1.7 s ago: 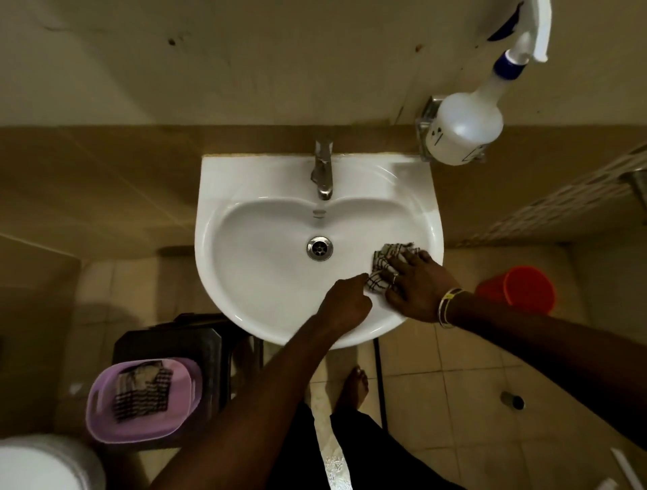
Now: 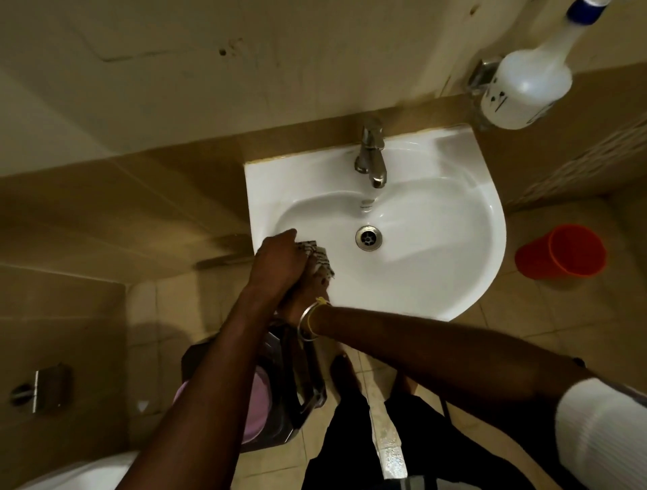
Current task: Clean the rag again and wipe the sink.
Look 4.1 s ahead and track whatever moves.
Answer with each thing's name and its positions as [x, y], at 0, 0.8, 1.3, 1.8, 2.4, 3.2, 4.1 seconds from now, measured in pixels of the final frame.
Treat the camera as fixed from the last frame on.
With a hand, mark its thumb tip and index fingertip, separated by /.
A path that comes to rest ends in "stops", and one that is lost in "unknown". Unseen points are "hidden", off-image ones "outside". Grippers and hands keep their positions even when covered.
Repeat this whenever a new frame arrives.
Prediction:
beige and black checked rag: [315, 261] hidden hidden [387, 201] [395, 188] [419, 157] [387, 147]

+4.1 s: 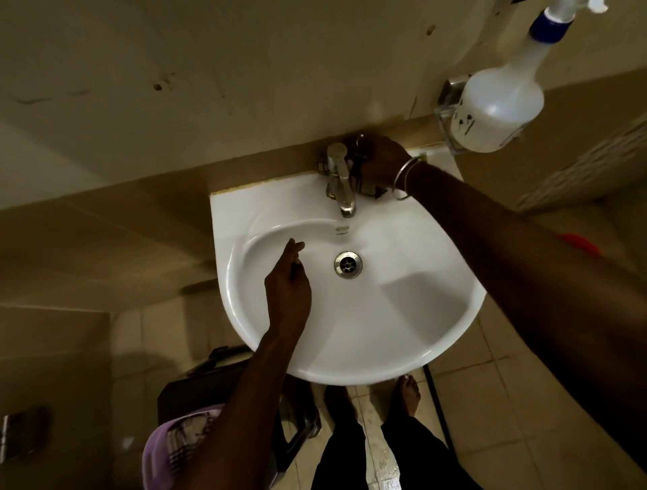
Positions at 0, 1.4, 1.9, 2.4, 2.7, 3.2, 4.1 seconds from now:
beige and black checked rag: [358, 172] [294, 232] [307, 201] [318, 173] [316, 187] [332, 231] [406, 303]
left hand: [293, 264]/[299, 243] [281, 270]/[295, 257] unknown
right hand: [351, 163]/[349, 155] [305, 235]/[310, 213] unknown

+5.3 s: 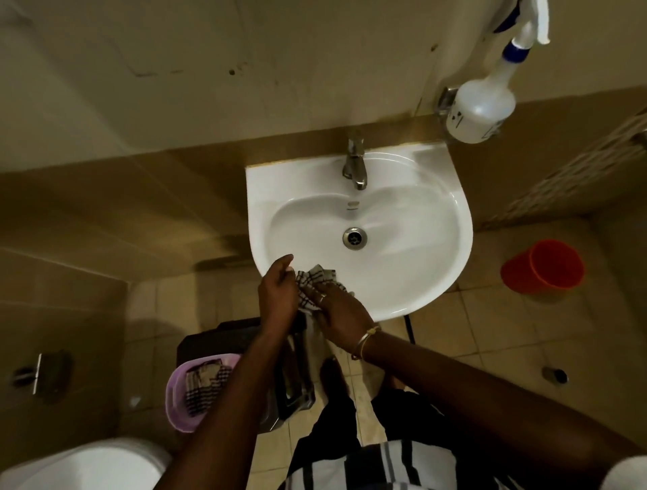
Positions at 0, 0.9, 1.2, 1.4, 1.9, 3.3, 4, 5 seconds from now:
beige and black checked rag: [317, 285] [415, 286] [390, 275] [375, 265] [368, 240] [385, 265] [399, 266] [378, 269]
left hand: [288, 272]/[292, 256] [339, 292]/[355, 279] [355, 276]/[354, 258] [357, 262]/[356, 252] [348, 230]/[353, 226] [352, 285]/[374, 270] [368, 274]/[374, 260] [361, 267]/[368, 255]
right hand: [318, 312]/[305, 287] [443, 314]/[406, 295] [404, 272]/[393, 255] [386, 257]/[385, 242] [385, 231]/[377, 218] [402, 253]/[383, 256] [418, 275]/[415, 255] [351, 250]/[362, 230]

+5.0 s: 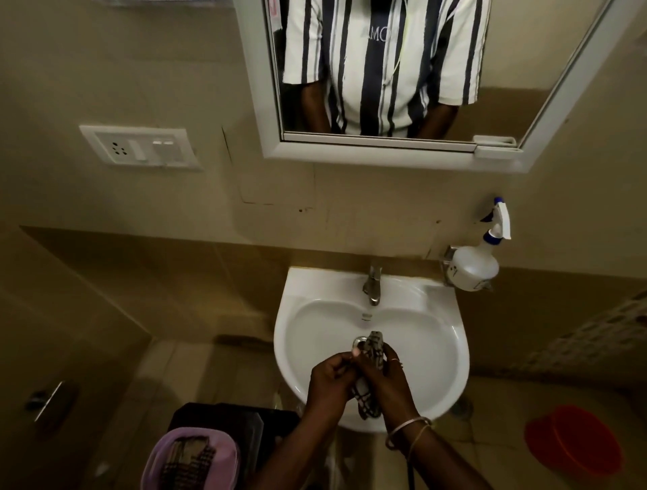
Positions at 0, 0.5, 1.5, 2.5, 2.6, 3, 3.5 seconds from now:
beige and black checked rag: [370, 372] [365, 373] [370, 373] [252, 415] [234, 425] [190, 459] [204, 459]
left hand: [357, 367]/[364, 358] [342, 355]/[349, 357] [381, 366]/[370, 358] [244, 421]/[244, 409] [224, 428]/[223, 417] [174, 465]/[177, 449] [190, 473]/[195, 455]
right hand: [350, 349]/[364, 337] [378, 352]/[360, 358] [403, 374]/[373, 362] [270, 431]/[278, 420] [249, 442]/[256, 433] [199, 481]/[207, 468] [198, 476]/[205, 458]

